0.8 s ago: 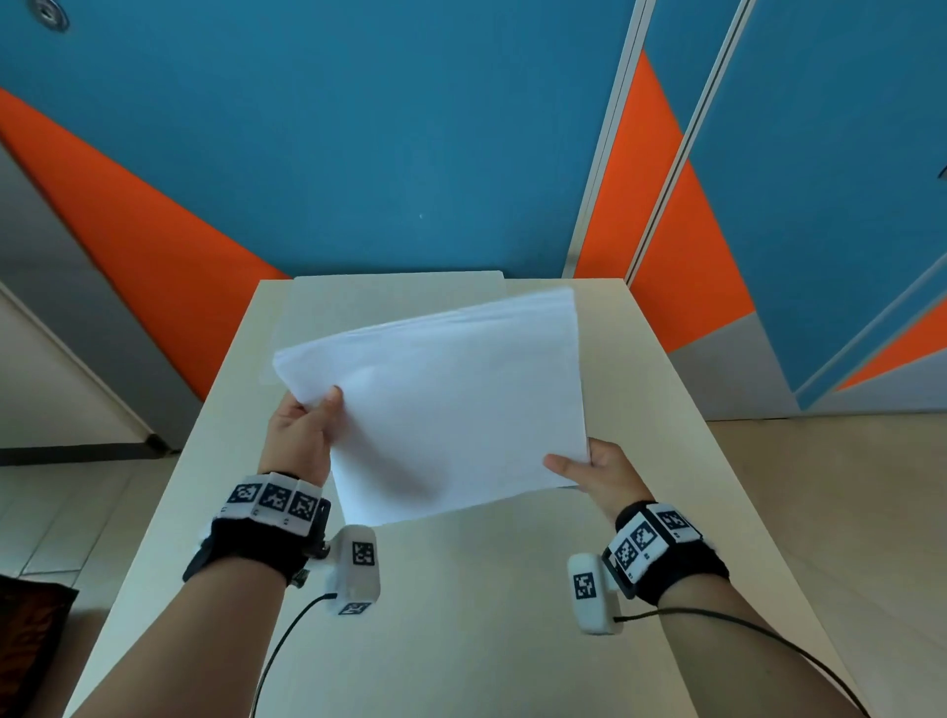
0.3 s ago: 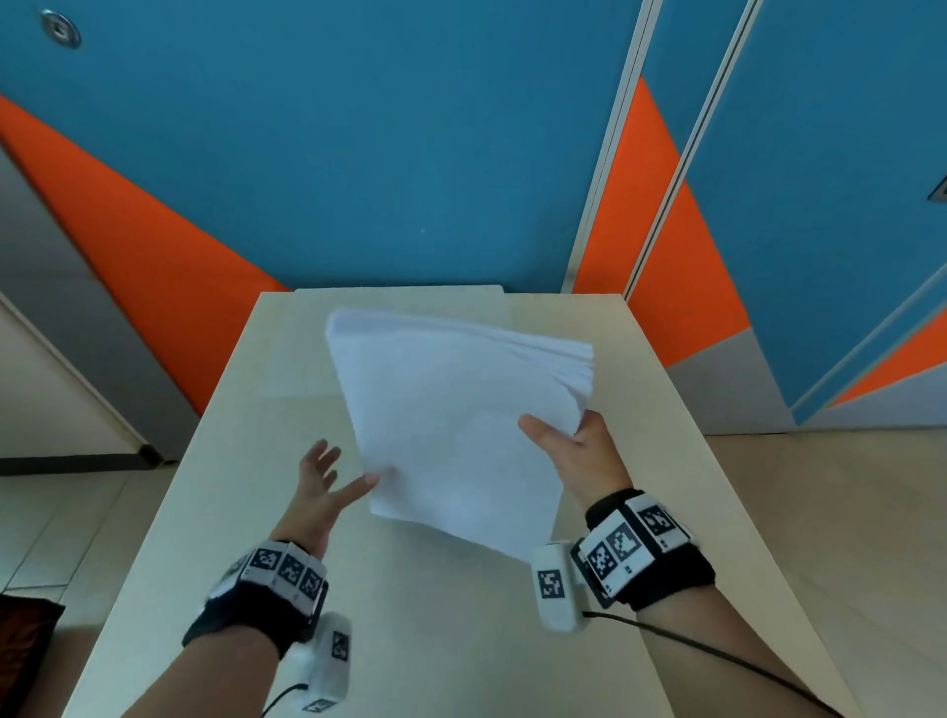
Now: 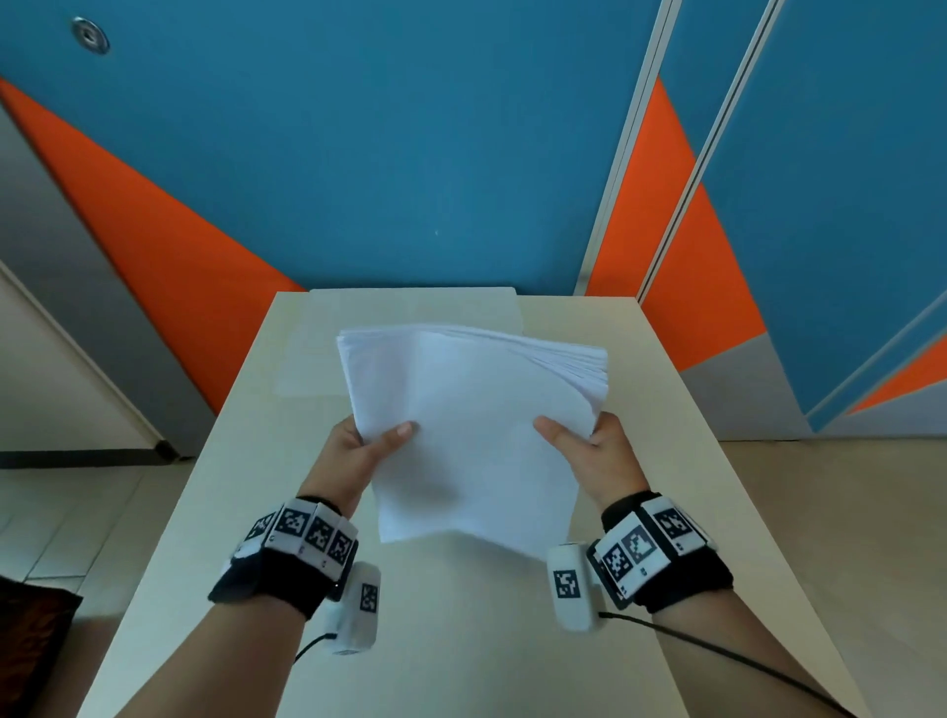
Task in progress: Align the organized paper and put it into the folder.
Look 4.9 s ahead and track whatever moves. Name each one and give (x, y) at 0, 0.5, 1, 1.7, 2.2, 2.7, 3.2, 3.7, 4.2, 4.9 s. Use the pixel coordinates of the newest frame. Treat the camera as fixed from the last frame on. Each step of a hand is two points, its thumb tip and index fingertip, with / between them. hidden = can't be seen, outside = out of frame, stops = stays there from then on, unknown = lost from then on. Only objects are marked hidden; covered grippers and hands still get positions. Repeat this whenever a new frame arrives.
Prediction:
stack of white paper: (473, 432) (486, 442) (486, 443) (479, 420) (492, 413) (480, 401) (494, 386) (491, 387) (516, 447) (516, 489)
cream file folder: (392, 314) (392, 314) (392, 314) (392, 314) (392, 314) (392, 314) (392, 314) (395, 257) (423, 398) (440, 512)
left hand: (422, 431)/(416, 411) (425, 416)/(403, 371) (402, 377)/(401, 384) (428, 473)/(426, 461) (451, 443)/(446, 436) (453, 417)/(443, 424) (326, 373)/(266, 381) (301, 382)/(280, 382) (282, 510)/(262, 506) (257, 607)/(230, 601)
right hand: (534, 417)/(542, 413) (547, 414)/(576, 378) (575, 361)/(590, 365) (525, 466)/(523, 453) (540, 445)/(537, 426) (528, 440)/(524, 422) (524, 411)/(530, 405) (523, 411)/(530, 413) (572, 486)/(567, 471) (571, 527)/(568, 508)

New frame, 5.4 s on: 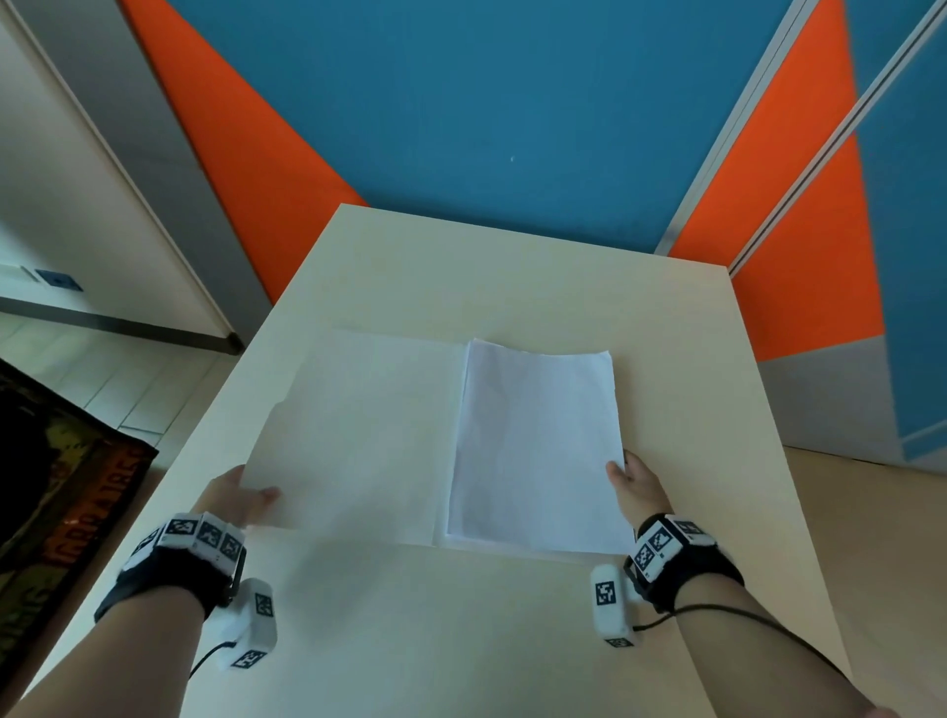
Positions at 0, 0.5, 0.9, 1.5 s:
cream file folder: (447, 440) (457, 440) (470, 423) (539, 447)
left hand: (271, 495)/(257, 485) (229, 419)/(280, 429) (447, 475)/(469, 451) (476, 490)/(485, 455)
right hand: (611, 464)/(603, 452) (602, 470)/(594, 451) (600, 466)/(598, 447) (612, 451)/(598, 473)

